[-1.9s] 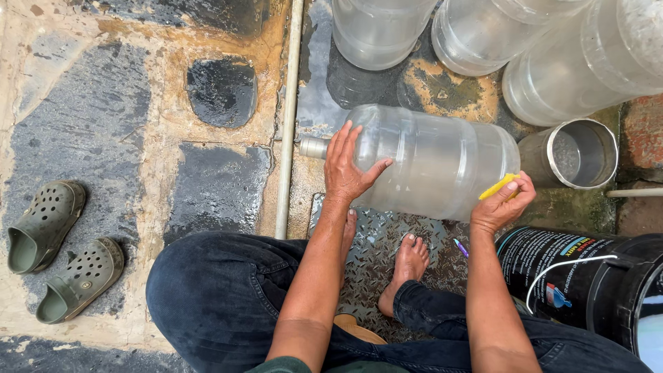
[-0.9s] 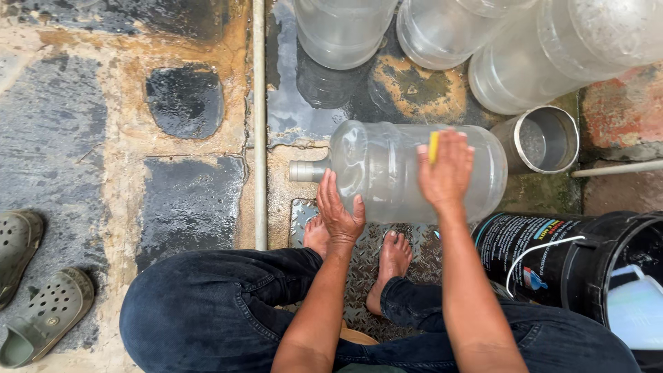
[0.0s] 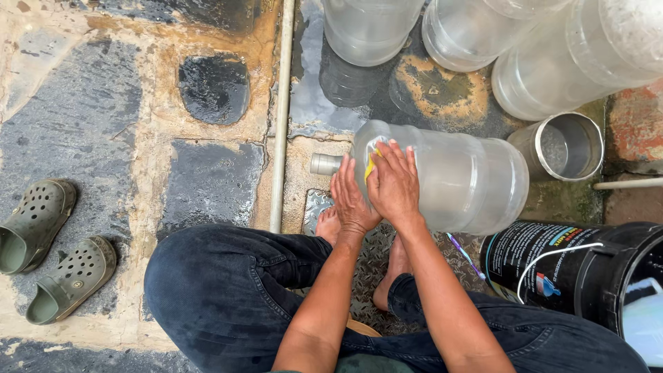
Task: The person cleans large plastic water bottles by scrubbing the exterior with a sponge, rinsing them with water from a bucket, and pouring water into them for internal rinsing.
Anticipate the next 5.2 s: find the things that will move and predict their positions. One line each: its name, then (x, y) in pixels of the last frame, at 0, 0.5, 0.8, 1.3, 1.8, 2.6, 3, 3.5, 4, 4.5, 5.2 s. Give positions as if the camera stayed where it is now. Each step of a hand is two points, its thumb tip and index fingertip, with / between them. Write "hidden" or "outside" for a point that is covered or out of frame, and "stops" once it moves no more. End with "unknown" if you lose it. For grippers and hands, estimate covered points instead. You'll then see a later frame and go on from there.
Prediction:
large clear plastic water bottle: (435, 178) (434, 171) (429, 168) (428, 166) (428, 160) (432, 159) (427, 164) (428, 165) (428, 163) (418, 182) (468, 194)
yellow sponge: (371, 166) (375, 168) (369, 156) (375, 162) (367, 172) (378, 159) (515, 154) (471, 140) (507, 154) (486, 161) (471, 121)
left hand: (382, 190)/(351, 161) (383, 178)/(350, 150) (388, 181)/(346, 149) (392, 178)/(345, 146) (386, 177)/(349, 147) (394, 190)/(349, 155) (396, 197)/(352, 161) (361, 182)/(339, 163) (341, 141)/(327, 131) (326, 156)/(323, 132) (450, 135)/(441, 110)
right hand: (373, 170)/(374, 152) (380, 170)/(374, 153) (374, 150)/(375, 147) (380, 151)/(379, 150) (373, 170)/(371, 165) (385, 147)/(386, 145) (516, 151)/(519, 146) (468, 147)/(479, 129) (497, 158)/(516, 143) (478, 164)/(484, 149) (486, 132)/(481, 111)

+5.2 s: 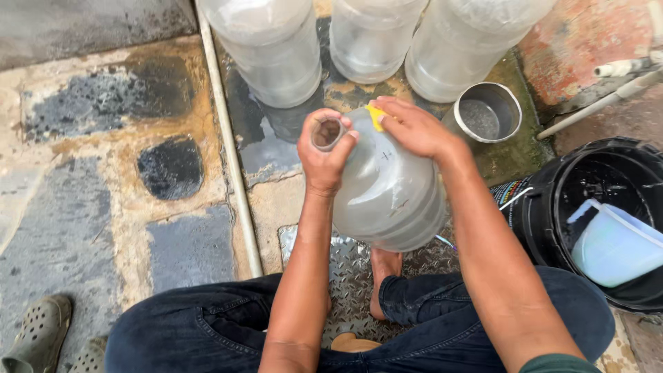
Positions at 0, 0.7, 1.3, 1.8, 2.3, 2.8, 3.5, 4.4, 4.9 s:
large clear plastic water bottle: (385, 181) (393, 163) (388, 165) (396, 165) (399, 148) (397, 148) (385, 144) (318, 178) (320, 141)
yellow sponge: (376, 117) (510, 188) (621, 247) outside outside outside (407, 165) hidden hidden
pale blue plastic jug: (615, 246) (608, 248) (605, 218) (600, 157) (576, 60) (637, 179) (613, 248) stops
left hand: (350, 137)/(334, 119) (413, 128)/(396, 109) (416, 131)/(394, 111) (468, 136)/(451, 103) (495, 124)/(483, 89) (478, 119)/(459, 89) (440, 113)/(416, 90) (244, 147)/(222, 134) (245, 83)/(211, 75)
right hand: (388, 122)/(383, 105) (637, 222)/(649, 237) (644, 231)/outside outside outside/(656, 41) outside (379, 192)/(399, 162) (404, 154)/(390, 166) (416, 139)/(395, 145)

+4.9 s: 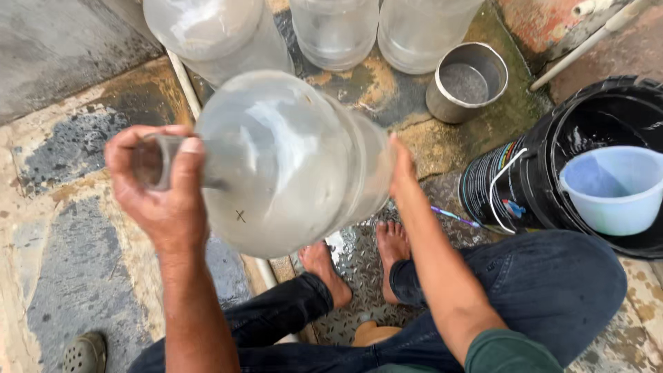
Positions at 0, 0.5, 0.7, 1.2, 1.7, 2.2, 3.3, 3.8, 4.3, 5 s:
large clear plastic water bottle: (293, 164) (382, 47) (364, 7) (248, 68) (231, 92) (230, 99) (232, 105) (357, 156) (335, 161) (328, 172)
yellow sponge: hidden hidden (611, 20) (348, 181) (346, 188) hidden hidden (438, 86) (412, 101) (275, 152)
left hand: (190, 137)/(159, 137) (351, 184)/(344, 158) (365, 153)/(360, 134) (338, 152)/(330, 138) (324, 151)/(316, 139) (317, 150)/(312, 138) (312, 157)/(310, 147) (319, 197)/(320, 192) (244, 161)/(239, 149) (301, 169)/(250, 136)
right hand: (394, 136)/(377, 147) outside (652, 27)/(643, 5) (344, 158)/(342, 154) (343, 166)/(343, 160) (346, 177)/(347, 172) (343, 164)/(347, 153) (472, 90)/(421, 74) (396, 122)/(409, 91) (305, 168)/(295, 133)

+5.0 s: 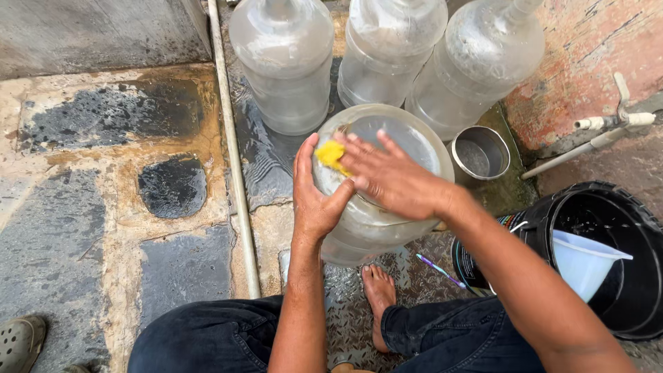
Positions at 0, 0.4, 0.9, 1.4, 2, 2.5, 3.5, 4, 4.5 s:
large clear plastic water bottle: (378, 189) (381, 189) (388, 185) (388, 198) (382, 194) (364, 184) (381, 184) (369, 177) (384, 188)
yellow sponge: (333, 156) (409, 171) (366, 164) (380, 124) (378, 194) (353, 205) (342, 173) (349, 139) (360, 133)
left hand: (353, 179)/(314, 136) (353, 185)/(317, 139) (359, 191)/(328, 139) (358, 190)/(325, 139) (347, 190)/(319, 138) (326, 184)/(300, 137) (340, 184)/(313, 137) (329, 173)/(304, 134) (337, 174)/(318, 135)
right hand: (363, 179)/(352, 145) (409, 167)/(399, 158) (377, 162)/(379, 155) (365, 137)/(362, 105) (388, 203)/(369, 162) (362, 234)/(354, 183) (364, 228)/(349, 172) (351, 210)/(341, 145) (348, 197)/(352, 132)

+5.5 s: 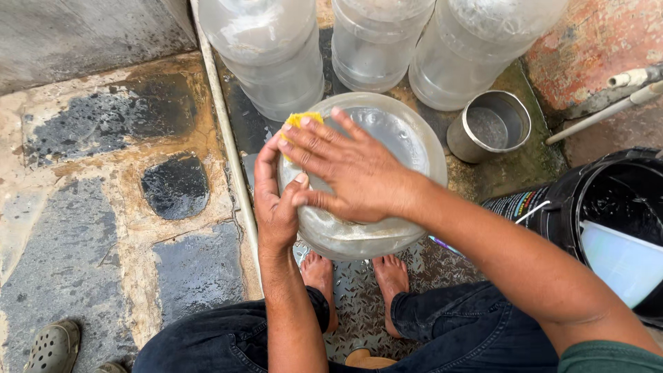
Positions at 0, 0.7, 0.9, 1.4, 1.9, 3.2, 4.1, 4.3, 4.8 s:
large clear plastic water bottle: (363, 178) (374, 181) (375, 179) (380, 187) (368, 196) (384, 163) (357, 135) (371, 161) (374, 180)
yellow sponge: (301, 125) (363, 190) (437, 152) (374, 177) (440, 145) (443, 132) (381, 129) (426, 118) (450, 147)
left hand: (304, 180)/(283, 133) (310, 175)/(298, 131) (308, 176)/(300, 133) (317, 181)/(311, 138) (292, 175)/(283, 134) (341, 187)/(303, 175) (350, 135)/(340, 113) (363, 193)/(357, 179) (312, 187)/(294, 180)
right hand: (306, 193)/(294, 131) (380, 280)/(357, 204) (442, 197)/(431, 150) (376, 257)/(358, 176) (463, 150)/(433, 134) (417, 147)/(432, 126) (371, 151)/(378, 131) (402, 132)/(417, 114) (425, 156)/(445, 141)

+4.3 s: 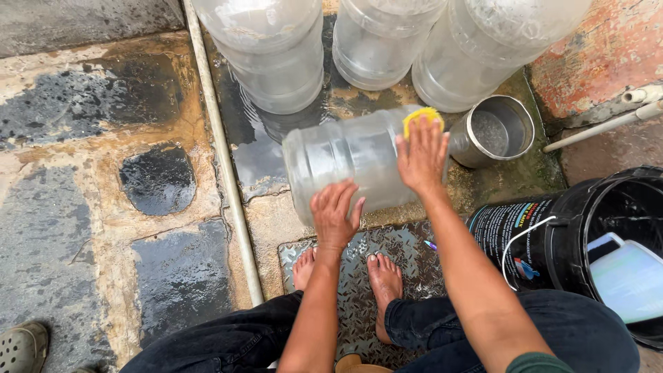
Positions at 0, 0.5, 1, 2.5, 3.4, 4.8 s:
large clear plastic water bottle: (365, 164) (368, 184) (365, 192) (350, 180) (354, 161) (340, 183)
yellow sponge: (423, 121) (446, 151) (430, 148) (397, 156) (389, 164) (398, 153)
left hand: (356, 197)/(350, 182) (304, 191)/(284, 184) (290, 217)/(279, 205) (300, 187)/(269, 177) (328, 205)/(313, 194) (296, 185)/(271, 168)
right hand: (398, 135)/(413, 116) (421, 160)/(440, 144) (414, 158)/(417, 143) (383, 174)/(389, 151) (364, 187)/(384, 163) (375, 167)/(396, 151)

